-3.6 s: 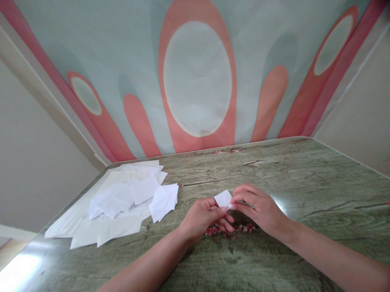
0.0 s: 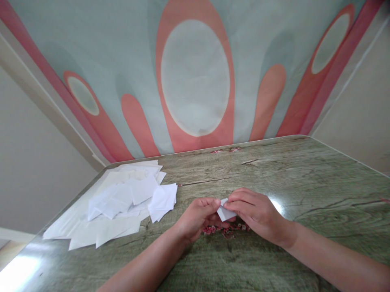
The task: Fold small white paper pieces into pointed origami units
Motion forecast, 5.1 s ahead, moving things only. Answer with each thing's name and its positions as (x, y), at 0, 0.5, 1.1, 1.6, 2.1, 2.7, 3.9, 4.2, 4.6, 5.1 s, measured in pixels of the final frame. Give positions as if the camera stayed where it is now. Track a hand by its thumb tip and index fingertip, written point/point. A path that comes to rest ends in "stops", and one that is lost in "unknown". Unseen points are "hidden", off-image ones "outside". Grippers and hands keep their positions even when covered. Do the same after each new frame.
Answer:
small folded white paper: (225, 211) (222, 205) (224, 206) (225, 209) (225, 210) (225, 204) (223, 199) (223, 201) (223, 200) (225, 204)
left hand: (221, 200)/(231, 209) (221, 200)/(224, 203) (226, 203)/(222, 207) (225, 204)/(224, 209) (225, 205)/(220, 212) (214, 193)/(225, 209) (227, 206)/(222, 210) (230, 208)/(224, 212) (231, 208)/(227, 211) (226, 211)/(225, 215)
right hand: (235, 209)/(225, 210) (231, 199)/(228, 196) (230, 202)/(228, 206) (227, 203)/(228, 210) (227, 205)/(227, 209) (235, 204)/(230, 208) (229, 202)/(231, 206) (229, 203)/(231, 208) (229, 203)/(232, 206) (228, 209)/(229, 207)

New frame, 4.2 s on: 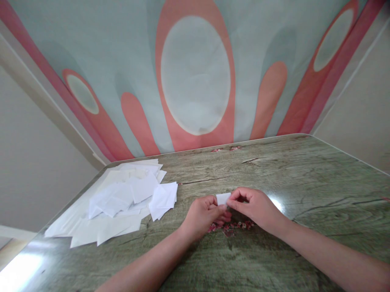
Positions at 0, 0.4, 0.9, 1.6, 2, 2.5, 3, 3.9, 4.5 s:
left hand: (231, 207)/(224, 210) (232, 207)/(227, 209) (227, 209)/(225, 213) (220, 201)/(219, 205) (220, 198)/(218, 201) (225, 202)/(221, 202) (227, 202)/(222, 200) (226, 200)/(219, 204) (227, 201)/(219, 204)
right hand: (230, 202)/(231, 206) (230, 201)/(233, 205) (228, 207)/(230, 205) (231, 200)/(227, 198) (229, 207)/(223, 195) (231, 200)/(230, 198) (230, 202)/(227, 199) (230, 203)/(231, 205) (230, 200)/(232, 204)

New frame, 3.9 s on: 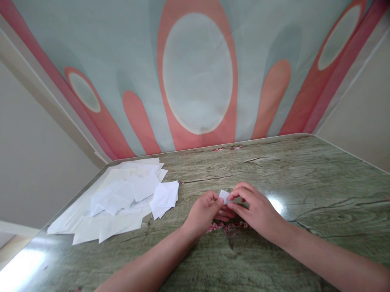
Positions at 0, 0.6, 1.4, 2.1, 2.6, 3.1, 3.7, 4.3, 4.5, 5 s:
right hand: (232, 203)/(232, 204) (232, 200)/(233, 204) (229, 200)/(231, 192) (229, 202)/(238, 208) (227, 210)/(227, 208) (233, 197)/(233, 197) (232, 198)/(230, 196) (236, 203)/(230, 207) (235, 206)/(228, 211) (234, 207)/(229, 209)

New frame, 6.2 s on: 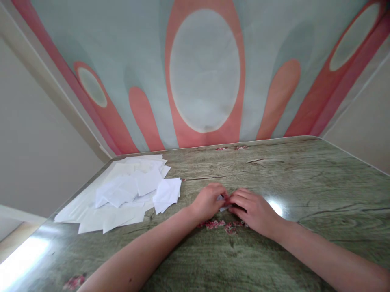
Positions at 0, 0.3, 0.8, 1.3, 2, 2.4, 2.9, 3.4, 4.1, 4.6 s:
left hand: (226, 202)/(229, 202) (216, 205)/(223, 204) (223, 210)/(224, 213) (221, 206)/(222, 209) (221, 203)/(219, 208) (220, 203)/(218, 208) (221, 203)/(217, 207) (219, 210)/(228, 205) (213, 217)/(226, 208) (217, 221)/(228, 210)
right hand: (230, 208)/(229, 209) (230, 206)/(227, 208) (230, 207)/(230, 211) (229, 205)/(230, 209) (230, 203)/(231, 207) (229, 204)/(231, 208) (229, 204)/(231, 207) (229, 204)/(231, 207) (229, 203)/(231, 207) (239, 209)/(230, 206)

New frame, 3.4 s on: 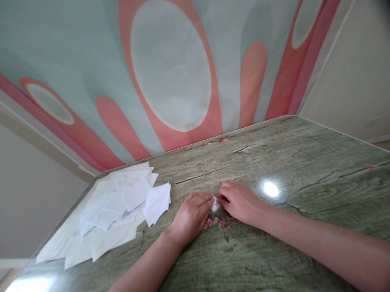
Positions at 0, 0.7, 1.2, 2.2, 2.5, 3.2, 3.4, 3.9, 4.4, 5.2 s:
small folded white paper: (215, 204) (216, 204) (217, 204) (215, 204) (213, 207) (214, 197) (219, 199) (222, 202) (219, 199) (220, 196)
left hand: (211, 209)/(219, 202) (206, 218)/(217, 205) (209, 221)/(219, 207) (214, 214)/(217, 212) (217, 211)/(214, 199) (218, 203)/(215, 198) (212, 205)/(217, 206) (217, 210)/(222, 206) (217, 206)/(219, 206) (217, 201)/(217, 202)
right hand: (220, 200)/(222, 203) (220, 199)/(223, 203) (230, 203)/(220, 202) (238, 208)/(224, 201) (235, 190)/(223, 190) (223, 198)/(226, 202) (227, 197)/(229, 205) (229, 206)/(225, 204) (226, 202)/(228, 206) (225, 197)/(226, 202)

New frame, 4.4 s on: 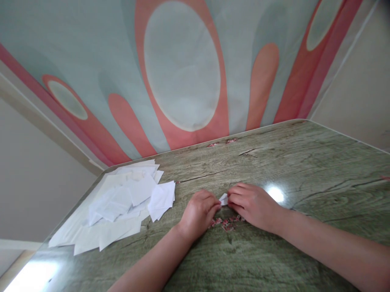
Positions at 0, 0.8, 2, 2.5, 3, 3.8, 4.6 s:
left hand: (221, 206)/(223, 207) (221, 202)/(221, 202) (220, 200)/(217, 203) (220, 200)/(218, 203) (220, 202)/(216, 203) (218, 204)/(218, 200) (223, 199)/(220, 199)
right hand: (231, 204)/(232, 208) (229, 198)/(230, 204) (229, 195)/(232, 200) (228, 195)/(232, 200) (229, 196)/(233, 199) (231, 197)/(230, 192) (221, 202)/(228, 202)

